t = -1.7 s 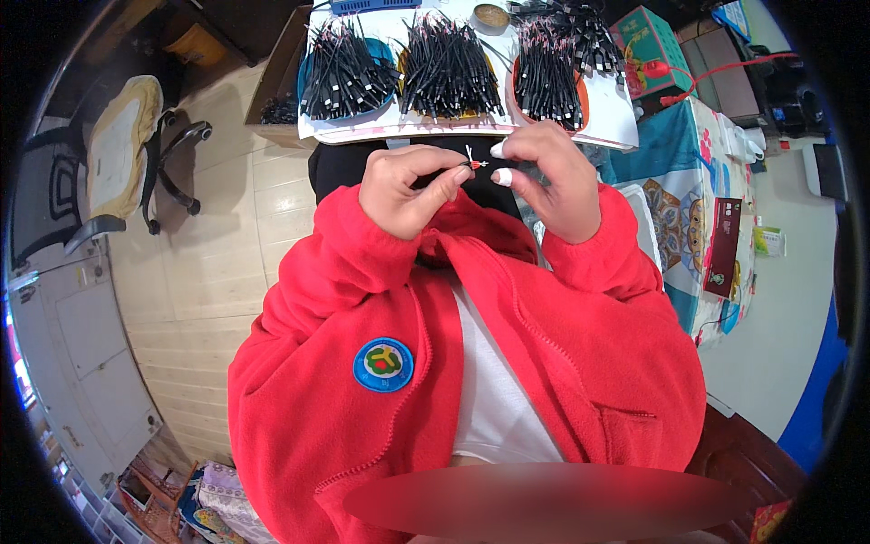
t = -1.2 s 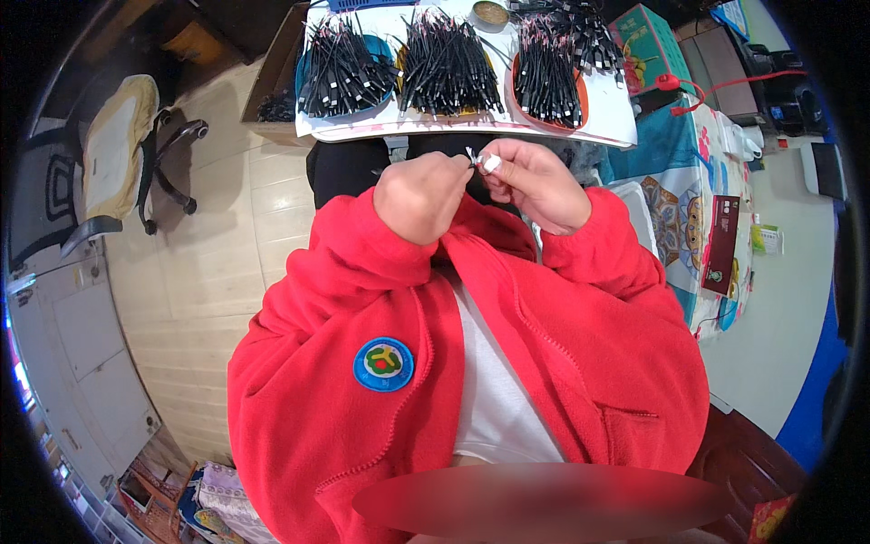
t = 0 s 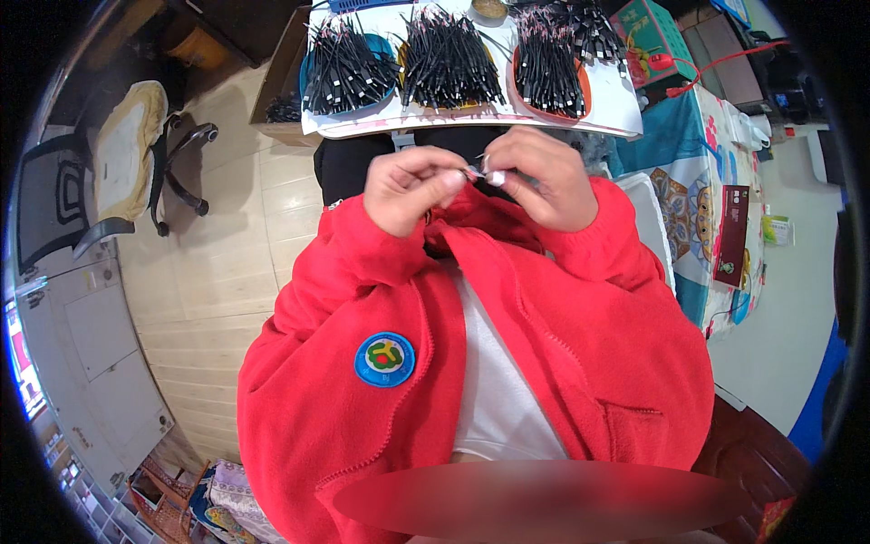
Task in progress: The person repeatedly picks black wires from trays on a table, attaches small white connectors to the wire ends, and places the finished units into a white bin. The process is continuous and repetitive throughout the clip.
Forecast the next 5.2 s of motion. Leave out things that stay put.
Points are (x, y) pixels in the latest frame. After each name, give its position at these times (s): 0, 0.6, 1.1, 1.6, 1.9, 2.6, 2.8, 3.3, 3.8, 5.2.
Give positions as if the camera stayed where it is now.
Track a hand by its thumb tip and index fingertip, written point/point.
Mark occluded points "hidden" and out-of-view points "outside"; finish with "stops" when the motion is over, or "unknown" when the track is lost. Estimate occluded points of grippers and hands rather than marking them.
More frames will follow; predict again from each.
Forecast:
small bunch of black cables: (466, 174) (443, 189) (440, 176) (459, 178) (454, 199) (467, 196) (456, 194) (440, 69) (476, 6) outside
left hand: (453, 181)/(463, 172) (433, 175)/(451, 168) (435, 174)/(444, 164) (451, 182)/(457, 169) (447, 182)/(464, 181) (464, 190)/(480, 183) (455, 187)/(469, 175) (437, 68)/(443, 62) (477, 6)/(476, 3) outside
right hand: (507, 177)/(500, 166) (470, 173)/(471, 157) (478, 165)/(472, 149) (484, 176)/(468, 176) (490, 178)/(491, 166) (485, 190)/(490, 179) (479, 191)/(487, 173) (513, 115)/(494, 97) (468, 150)/(455, 145) (456, 159)/(448, 158)

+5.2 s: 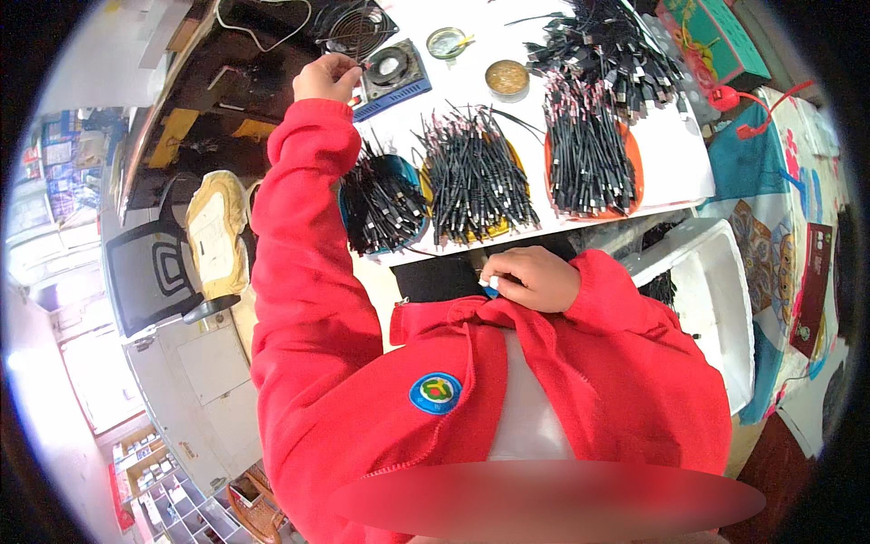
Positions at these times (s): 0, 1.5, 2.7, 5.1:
small bunch of black cables: (359, 65) (468, 305) (708, 268) hidden
left hand: (360, 69)/(357, 65) (460, 318)/(464, 290) (540, 313)/(554, 300) unknown
right hand: (498, 282)/(491, 279) (483, 351)/(473, 292) (694, 273)/(693, 264) (760, 345)/(823, 334)

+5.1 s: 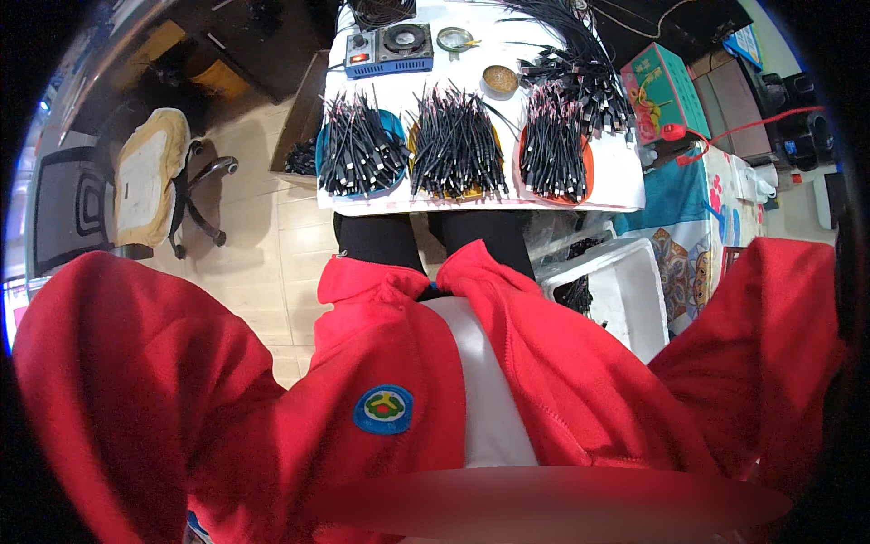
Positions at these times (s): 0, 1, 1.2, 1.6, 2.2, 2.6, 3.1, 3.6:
right hand: (725, 152)/(738, 106) (650, 206)/(627, 172) (538, 193)/(524, 184) (541, 30)/(529, 16) outside outside outside outside

